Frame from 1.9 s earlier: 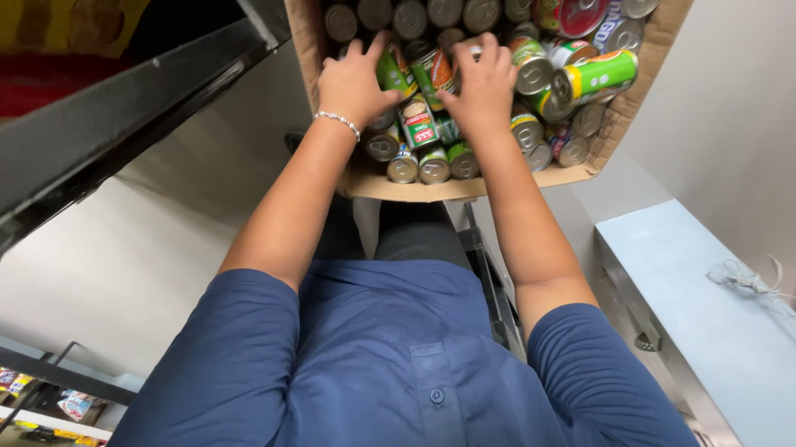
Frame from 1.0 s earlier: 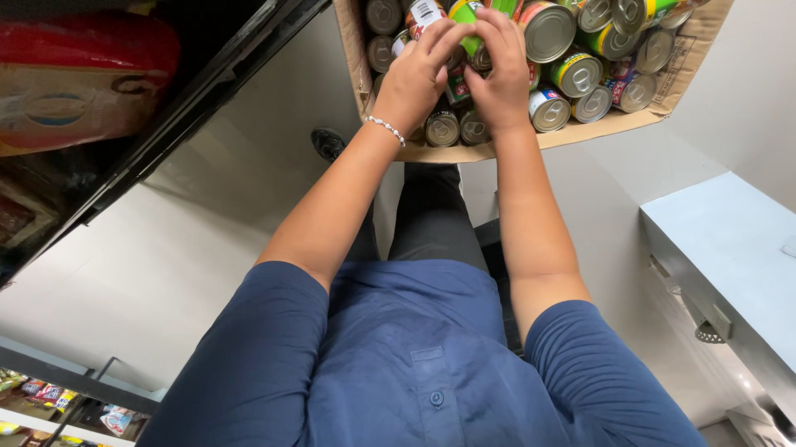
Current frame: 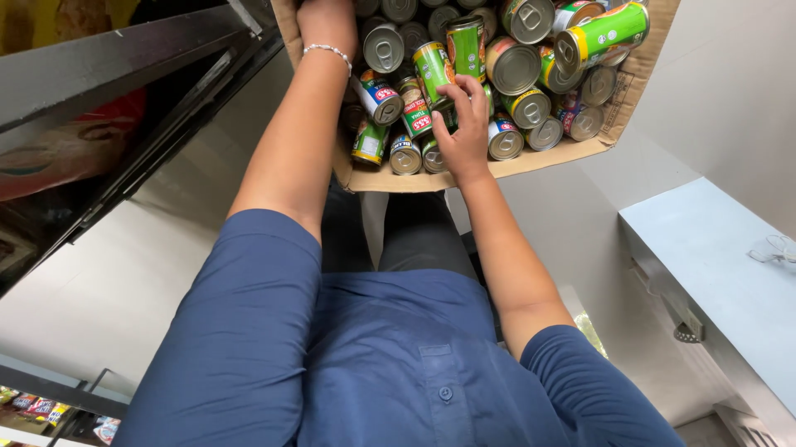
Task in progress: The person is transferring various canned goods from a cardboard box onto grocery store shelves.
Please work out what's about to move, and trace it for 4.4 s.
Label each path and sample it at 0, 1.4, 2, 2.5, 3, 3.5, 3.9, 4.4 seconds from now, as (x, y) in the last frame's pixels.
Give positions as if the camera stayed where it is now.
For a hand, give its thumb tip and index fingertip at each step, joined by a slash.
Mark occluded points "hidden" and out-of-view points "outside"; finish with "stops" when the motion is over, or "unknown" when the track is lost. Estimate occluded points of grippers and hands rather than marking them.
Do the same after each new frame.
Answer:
red and yellow Young's Town sardine can: hidden (453, 119) (453, 114) (458, 113) (457, 118) (456, 116) (460, 114) (453, 140)
left hand: (341, 14)/(342, 12) (370, 21)/outside (343, 30)/outside (327, 36)/(318, 2) (365, 36)/(366, 25) (377, 46)/(365, 40) (334, 44)/(313, 30) (374, 50)/(370, 34)
right hand: (434, 116)/(440, 90) (467, 128)/(435, 112) (465, 128)/(432, 115) (468, 125)/(440, 107) (467, 128)/(439, 112) (466, 132)/(438, 116) (455, 137)/(448, 109) (438, 156)/(468, 120)

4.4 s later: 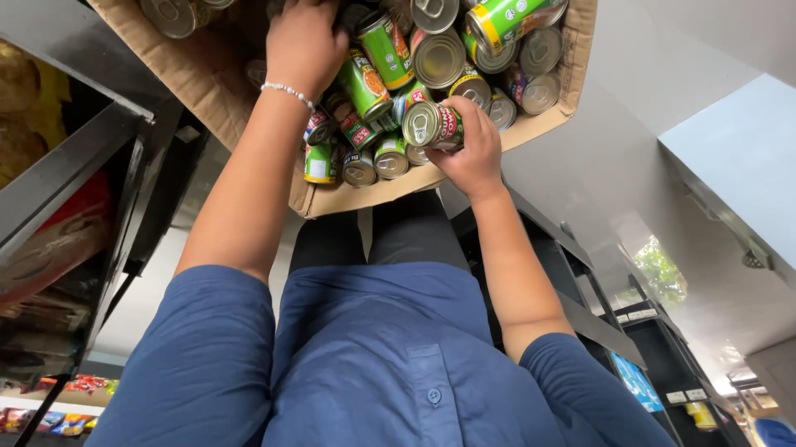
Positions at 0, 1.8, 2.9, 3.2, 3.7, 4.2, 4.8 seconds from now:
red and yellow Young's Town sardine can: (434, 125) (444, 119) (74, 442) outside outside outside hidden
green and orange can: (387, 50) (379, 73) hidden hidden hidden hidden hidden
left hand: (341, 34)/(335, 16) (398, 68)/(399, 31) outside outside outside outside (63, 369)/(61, 375)
right hand: (422, 144)/(446, 101) (419, 134)/(461, 96) (145, 346)/(141, 289) outside outside outside (141, 316)/(112, 314)

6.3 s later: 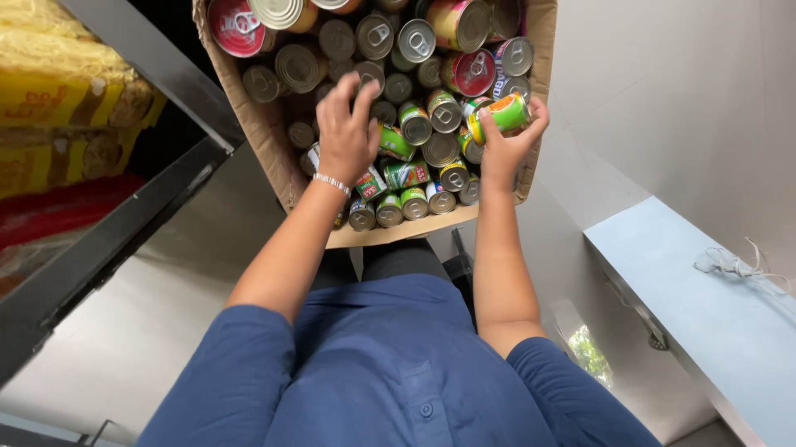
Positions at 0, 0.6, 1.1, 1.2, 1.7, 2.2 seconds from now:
tall green can with yellow rim: (500, 118) (537, 41) (538, 60) stops
small green-label can: (396, 142) (396, 142) (396, 142) (396, 142) (396, 142) (409, 152)
left hand: (373, 129)/(376, 91) (420, 166)/(436, 130) (415, 64)/(406, 37) unknown
right hand: (484, 113)/(534, 99) (517, 64)/(564, 24) (428, 149)/(454, 112) (430, 140)/(458, 105) (491, 56)/(540, 34) (483, 81)/(517, 57)

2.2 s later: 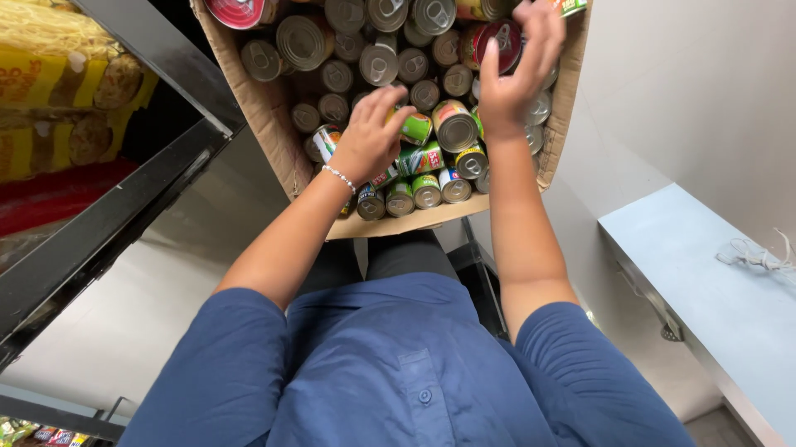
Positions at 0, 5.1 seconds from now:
left hand: (393, 138)/(410, 108) (313, 84)/(320, 72)
right hand: (492, 43)/(531, 14) (425, 120)/(430, 128)

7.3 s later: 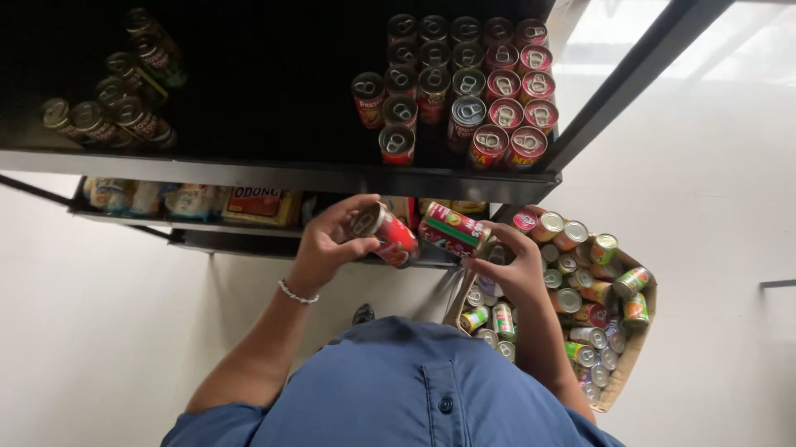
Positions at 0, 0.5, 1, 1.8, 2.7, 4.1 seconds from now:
red sardine can with green stripe: (454, 230) (436, 194) (436, 176) (424, 127) (434, 129) (434, 129)
red Young's Town sardine can: (498, 257) (480, 216) (484, 202) (468, 220) (400, 185) (394, 170)
red can with dark pull-tab lid: (386, 233) (401, 96) (394, 101) stops
red-orange can with white lettering: (368, 98) (368, 98) (368, 98) (368, 98) (364, 88) (318, 74)
small red pull-tab can: (397, 145) (397, 145) (397, 145) (397, 145) (397, 145) (318, 127)
left hand: (377, 242)/(378, 198) (417, 123)/(415, 73) (420, 175)/(452, 139) (436, 141)/(428, 108) (369, 105)/(349, 62) (325, 127)/(319, 115)
right hand: (471, 265)/(480, 227) (449, 224)/(466, 199) (453, 200)/(466, 187) (499, 188)/(480, 182) (387, 187)/(396, 155) (383, 188)/(384, 155)

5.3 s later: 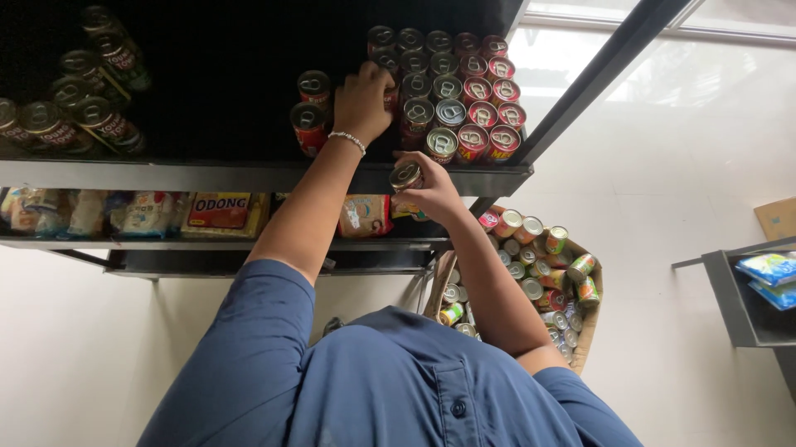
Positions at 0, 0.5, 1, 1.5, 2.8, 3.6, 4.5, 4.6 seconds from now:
red Young's Town sardine can: (407, 181) (408, 177) (411, 177) (416, 177) (420, 156) (422, 147) (422, 160) (422, 160)
small red pull-tab can: (387, 94) (379, 105) (373, 114) (366, 123) stops
small red pull-tab can: (386, 63) (383, 64) (390, 61) (381, 87) (381, 87) (381, 87) (381, 87) hidden
small red pull-tab can: hidden hidden hidden (344, 50) (360, 27) stops
small red pull-tab can: (381, 40) (381, 40) (381, 40) (381, 40) outside hidden hidden hidden
left hand: (385, 109)/(386, 79) (381, 98)/(384, 73) (386, 85)/(388, 48) (378, 65)/(354, 42) (409, 27)/outside (450, 58)/(437, 39) (436, 63)/(428, 44) (446, 81)/(444, 52)
right hand: (398, 198)/(399, 164) (399, 197)/(401, 164) (402, 197)/(403, 161) (405, 195)/(408, 159) (407, 173)/(415, 139) (409, 168)/(419, 133) (412, 178)/(419, 142) (411, 180)/(419, 144)

